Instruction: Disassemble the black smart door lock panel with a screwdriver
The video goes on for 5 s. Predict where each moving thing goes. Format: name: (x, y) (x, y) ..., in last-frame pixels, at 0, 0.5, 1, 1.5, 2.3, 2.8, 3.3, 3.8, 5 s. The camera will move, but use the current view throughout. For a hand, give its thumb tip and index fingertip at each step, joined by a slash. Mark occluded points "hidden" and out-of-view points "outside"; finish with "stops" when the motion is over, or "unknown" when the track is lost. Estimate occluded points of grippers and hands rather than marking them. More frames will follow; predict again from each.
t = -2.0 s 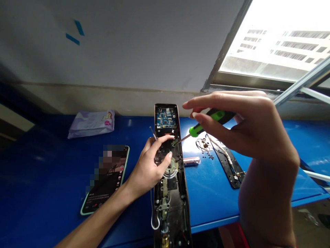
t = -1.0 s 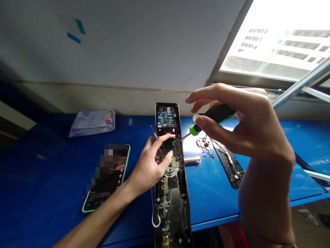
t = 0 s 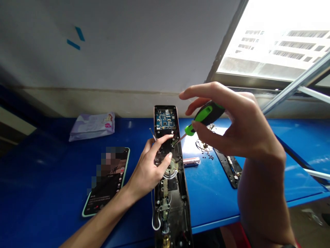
green and black screwdriver: (193, 127) (211, 118) (271, 112) (269, 121) (205, 111) (166, 120) (161, 124) (166, 126) (167, 130)
left hand: (170, 152)/(171, 136) (175, 150)/(176, 134) (195, 141)/(192, 148) (200, 145)/(201, 152) (154, 139)/(158, 129) (157, 159)/(164, 146) (158, 161)/(163, 145) (159, 160)/(163, 146) (160, 163)/(163, 144)
right hand: (193, 127)/(177, 103) (214, 117)/(201, 94) (268, 108)/(268, 82) (267, 118)/(255, 99) (196, 100)/(206, 81) (155, 121)/(162, 106) (150, 123)/(160, 112) (146, 102)/(176, 116) (154, 112)/(167, 122)

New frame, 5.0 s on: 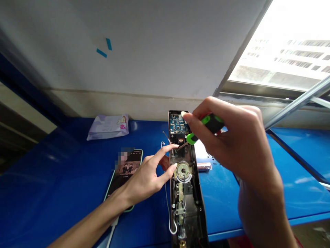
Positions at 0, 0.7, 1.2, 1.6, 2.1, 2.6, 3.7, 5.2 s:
green and black screwdriver: (195, 136) (196, 141) (195, 143) (200, 140) (204, 132) (209, 126) (208, 120) (198, 137)
right hand: (184, 120)/(194, 129) (194, 131)/(181, 122) (193, 130)/(177, 122) (193, 129)/(190, 125) (186, 126)/(187, 127) (185, 123)/(191, 123) (192, 122)/(194, 119) (194, 139)/(187, 132)

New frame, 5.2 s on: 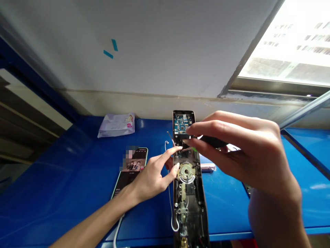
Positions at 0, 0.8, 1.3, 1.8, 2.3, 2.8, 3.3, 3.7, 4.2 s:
green and black screwdriver: (201, 143) (202, 139) (202, 138) (232, 132) (300, 132) (292, 136) (288, 135) (262, 133) (216, 164)
left hand: (176, 166)/(182, 149) (176, 166)/(182, 149) (176, 166)/(181, 149) (180, 161)/(182, 147) (212, 153)/(209, 159) (214, 151)/(214, 157) (215, 152)/(214, 157) (212, 148)/(215, 141) (198, 167)/(202, 144)
right hand: (196, 144)/(189, 136) (202, 139)/(191, 119) (200, 137)/(191, 122) (236, 128)/(239, 111) (299, 123)/(300, 102) (291, 129)/(279, 114) (286, 128)/(277, 114) (261, 133)/(260, 124) (216, 164)/(224, 172)

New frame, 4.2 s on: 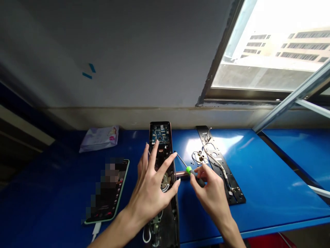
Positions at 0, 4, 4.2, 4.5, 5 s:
green and black screwdriver: (191, 172) (182, 183) (182, 183) (182, 183) (196, 163)
left hand: (172, 176)/(176, 154) (166, 176)/(169, 154) (166, 175)/(167, 153) (165, 176)/(167, 154) (161, 172)/(159, 150)

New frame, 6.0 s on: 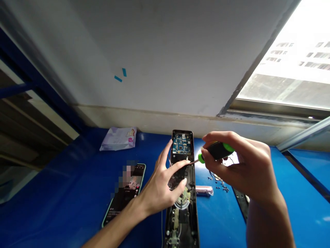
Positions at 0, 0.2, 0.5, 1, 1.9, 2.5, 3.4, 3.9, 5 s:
green and black screwdriver: (205, 156) (206, 157) (206, 157) (209, 158) (212, 159) (214, 162) (214, 165) stops
left hand: (181, 179)/(189, 162) (182, 179)/(189, 163) (182, 180)/(189, 162) (182, 178)/(188, 157) (182, 176)/(186, 158) (177, 175)/(183, 160) stops
right hand: (207, 150)/(206, 146) (206, 150)/(206, 146) (207, 154)/(202, 148) (211, 150)/(200, 138) (208, 150)/(194, 136) (198, 157)/(200, 149) (213, 161)/(202, 144) (215, 162)/(204, 144) (209, 159)/(204, 141)

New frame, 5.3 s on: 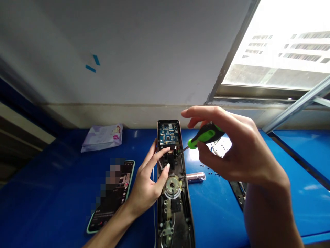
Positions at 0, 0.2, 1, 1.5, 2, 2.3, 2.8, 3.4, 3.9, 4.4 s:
green and black screwdriver: (195, 142) (197, 142) (206, 141) (217, 141) (245, 142) (246, 146) (249, 146) (212, 135) (172, 132) (162, 137)
left hand: (168, 166)/(169, 149) (168, 166)/(169, 148) (170, 169)/(170, 155) (170, 171)/(174, 172) (198, 165)/(200, 171) (199, 156)/(200, 164) (201, 159)/(202, 164) (163, 159)/(168, 144) (161, 166)/(165, 147) (161, 170)/(165, 153)
right hand: (199, 141)/(183, 117) (191, 140)/(187, 124) (213, 137)/(206, 118) (223, 137)/(219, 112) (246, 139)/(233, 123) (247, 141)/(232, 125) (247, 142)/(233, 125) (210, 129)/(228, 102) (169, 132)/(174, 112) (156, 140)/(156, 122)

